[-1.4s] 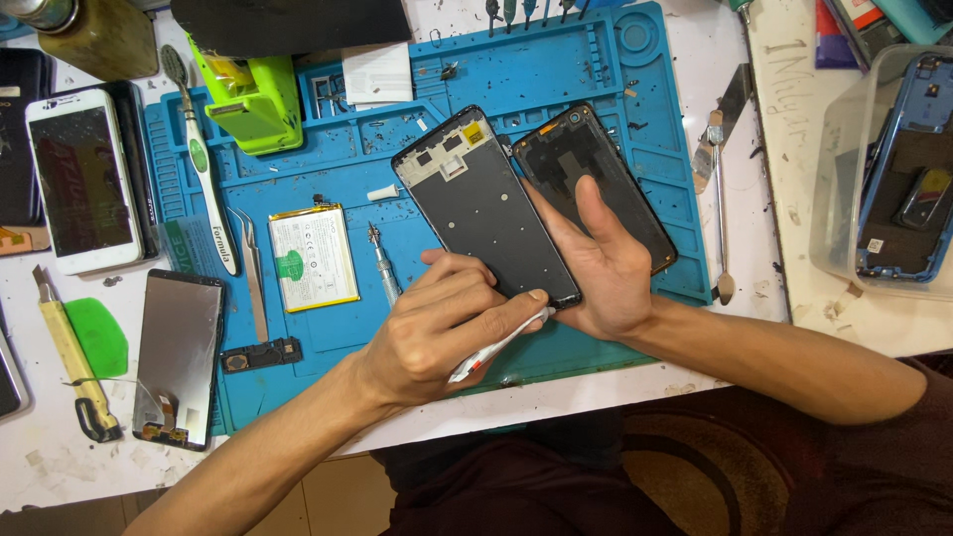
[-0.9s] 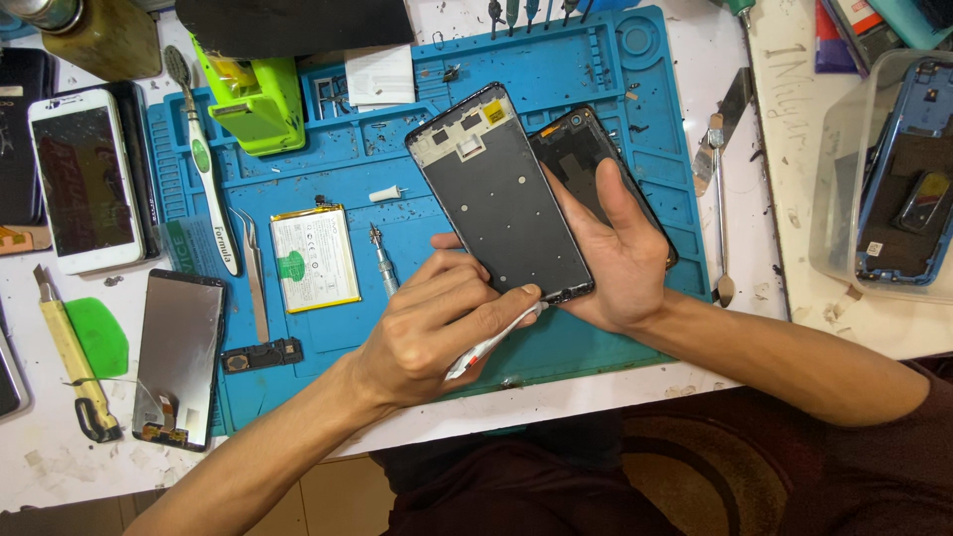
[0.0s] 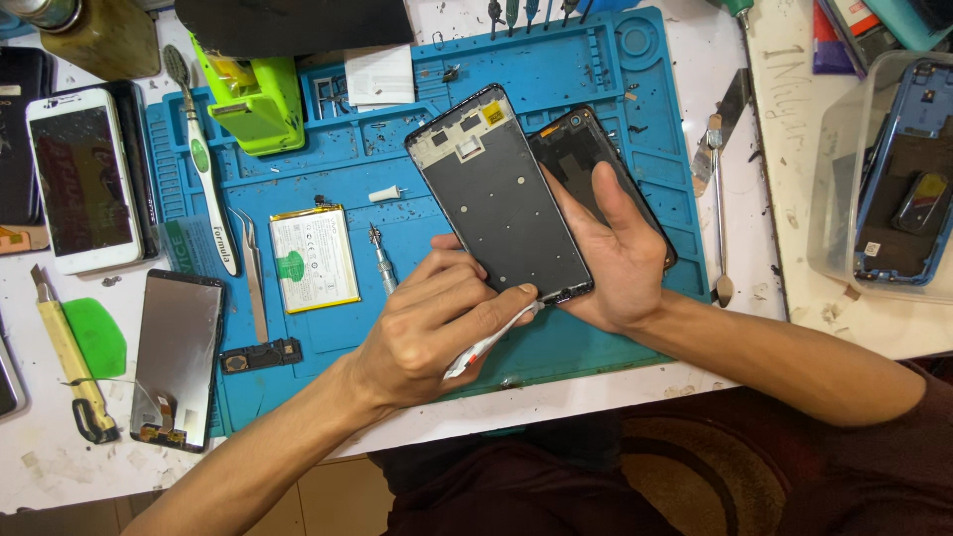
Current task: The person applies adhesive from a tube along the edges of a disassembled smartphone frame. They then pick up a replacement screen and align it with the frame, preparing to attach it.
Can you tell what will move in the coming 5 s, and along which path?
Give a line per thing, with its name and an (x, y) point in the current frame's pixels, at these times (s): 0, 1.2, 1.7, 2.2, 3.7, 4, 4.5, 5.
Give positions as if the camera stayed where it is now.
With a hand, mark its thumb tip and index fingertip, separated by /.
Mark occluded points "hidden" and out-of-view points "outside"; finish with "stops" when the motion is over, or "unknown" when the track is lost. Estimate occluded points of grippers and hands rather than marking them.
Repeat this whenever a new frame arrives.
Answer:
black smartphone frame with silver top plate: (499, 198) (510, 181) (525, 164) (528, 163) (533, 163) stops
white and red adhesive tube: (485, 344) (475, 341) (464, 331) (460, 332) (456, 330) (452, 330) (451, 323) (388, 259)
left hand: (501, 309)/(527, 289) (507, 305)/(519, 286) (479, 289)/(501, 283) (485, 294)/(498, 284) (495, 293)/(496, 279) (492, 292)/(494, 274) (488, 289)/(489, 271) (439, 242)/(458, 233)
right hand: (603, 165)/(488, 160) (627, 155)/(492, 135) (650, 136)/(503, 116) (650, 136)/(505, 112) stops

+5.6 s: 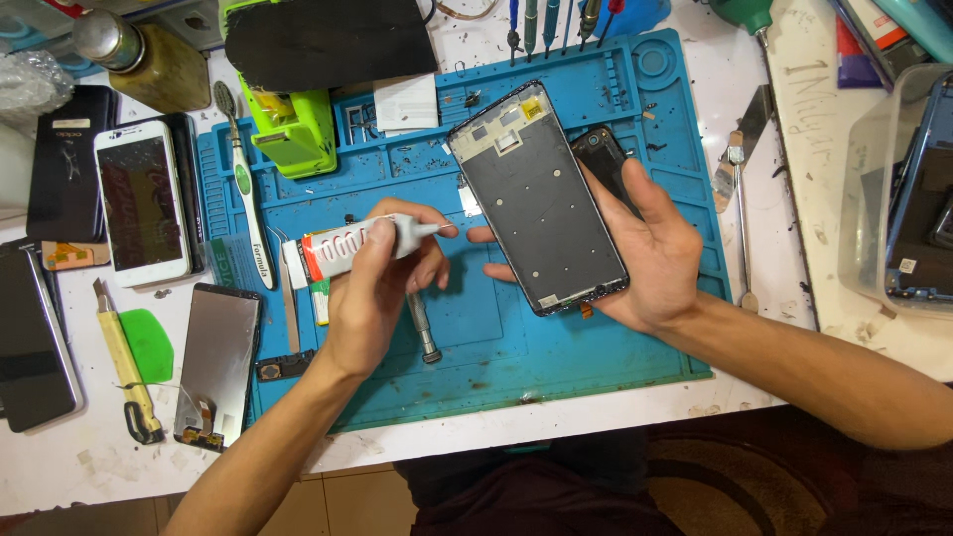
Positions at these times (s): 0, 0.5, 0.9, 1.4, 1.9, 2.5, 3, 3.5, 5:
black smartphone frame with silver top plate: (538, 198) (529, 207) (524, 211) (521, 212) stops
white and red adhesive tube: (357, 246) (339, 207) (354, 213) (362, 201) (351, 183) (332, 189) stops
left hand: (387, 226)/(446, 235) (364, 199)/(401, 182) (300, 181)/(396, 189) (314, 176)/(396, 179) (301, 158)/(392, 162) (341, 175)/(380, 173) (347, 173)/(383, 173) (345, 174)/(381, 173) (343, 173)/(375, 166)
right hand: (628, 164)/(515, 145) (611, 173)/(507, 155) (602, 180)/(503, 159) (595, 184)/(499, 159) (593, 187)/(497, 161) (595, 190)/(489, 173) stops

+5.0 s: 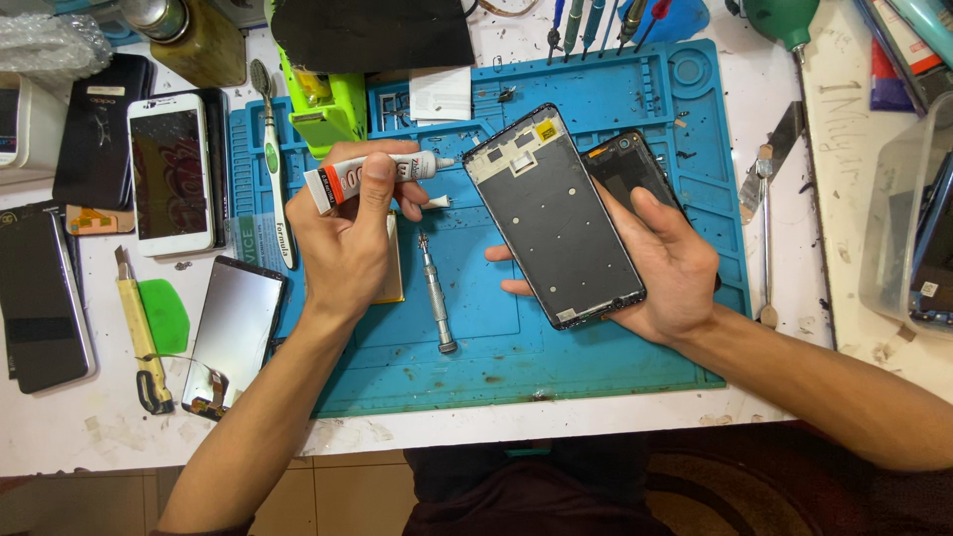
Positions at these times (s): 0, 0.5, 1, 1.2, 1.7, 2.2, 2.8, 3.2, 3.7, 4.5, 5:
white and red adhesive tube: (372, 174) (382, 184) (381, 183) (383, 185) (385, 187) (388, 192) (400, 200) (405, 204) (393, 196) (419, 215) (426, 222)
left hand: (383, 158)/(412, 154) (393, 167)/(425, 170) (395, 166)/(424, 164) (397, 166)/(427, 165) (397, 168)/(426, 163) (401, 170)/(430, 168) (417, 183)/(439, 180) (422, 186)/(445, 184) (407, 177)/(431, 172) (435, 196)/(459, 199) (443, 205)/(466, 206)

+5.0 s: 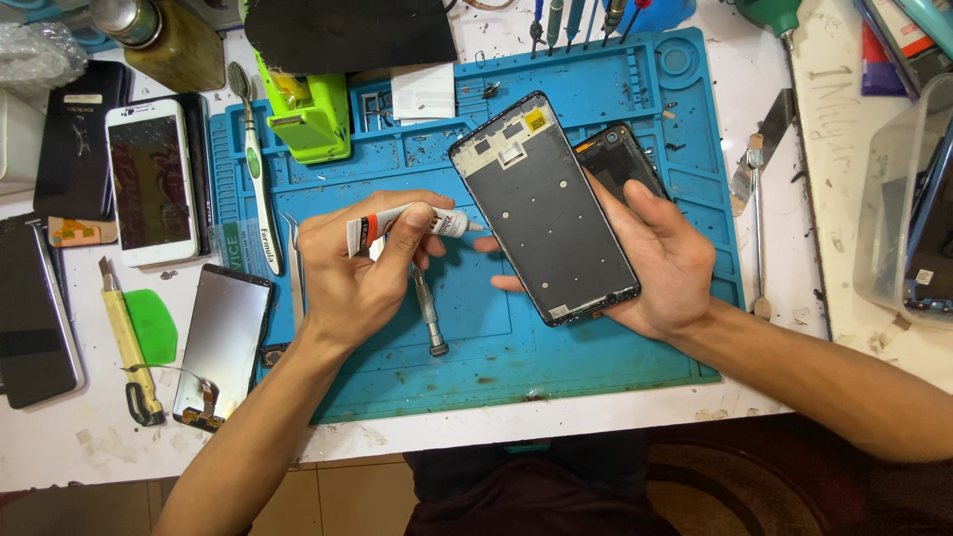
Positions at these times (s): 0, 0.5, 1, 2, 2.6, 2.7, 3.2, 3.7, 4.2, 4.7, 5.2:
white and red adhesive tube: (408, 223) (393, 211) (402, 219) (460, 274) (471, 286) (473, 288) (471, 288) (464, 280) stops
left hand: (424, 206)/(449, 206) (407, 191)/(431, 190) (419, 202)/(442, 199) (481, 266)/(496, 263) (495, 282)/(512, 278) (498, 284)/(514, 282) (498, 285)/(514, 281) (489, 273)/(506, 272) (482, 266)/(497, 262) stops

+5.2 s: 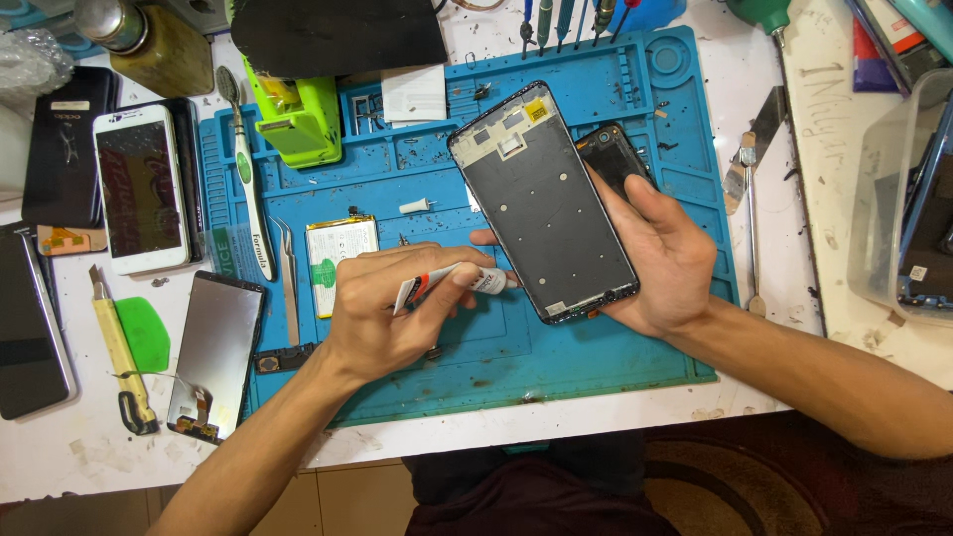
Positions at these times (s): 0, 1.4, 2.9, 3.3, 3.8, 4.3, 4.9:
white and red adhesive tube: (451, 280) (435, 268) (428, 262) (419, 256) (413, 249) (409, 246) (402, 242)
left hand: (468, 271)/(487, 267) (454, 253)/(475, 241) (448, 244)/(472, 232) (436, 238)/(455, 230) (425, 232)/(445, 222) (423, 230)/(440, 216) (416, 224)/(435, 214)

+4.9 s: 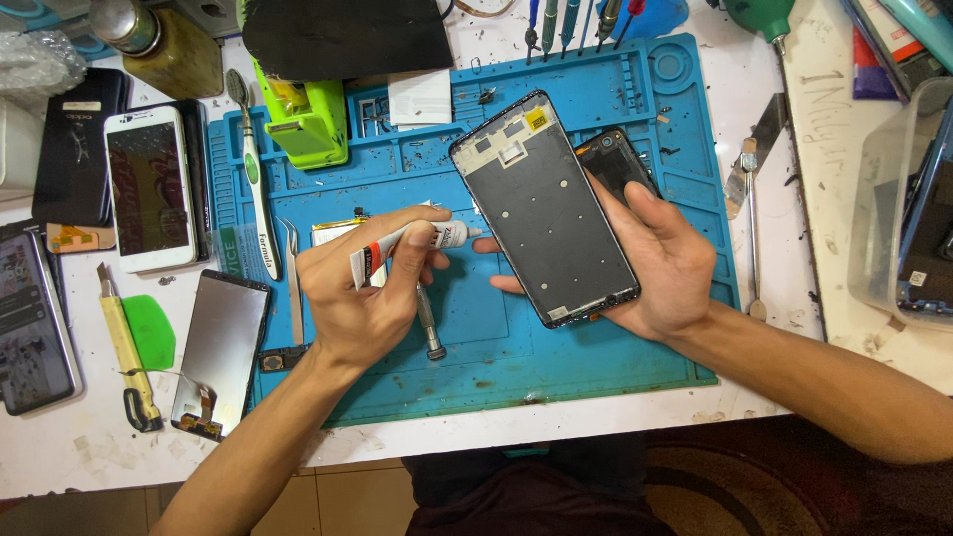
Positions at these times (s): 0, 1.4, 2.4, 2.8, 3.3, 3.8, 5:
black smartphone frame with silver top plate: (545, 208) (523, 271) (513, 288) (510, 296) (522, 315) stops
white and red adhesive tube: (408, 243) (328, 184) (359, 200) (380, 208) (440, 247) (464, 271) (516, 271)
left hand: (422, 225)/(440, 216) (323, 162)/(377, 172) (363, 180)/(406, 191) (384, 188)/(423, 193) (476, 256)/(475, 219) (484, 273)/(494, 241) (501, 282)/(516, 254)
right hand: (633, 184)/(519, 162) (581, 205)/(505, 196) (532, 252)/(517, 229) (526, 256)/(523, 263) (515, 275)/(501, 220) (545, 243)/(537, 234) (533, 260)/(527, 228)

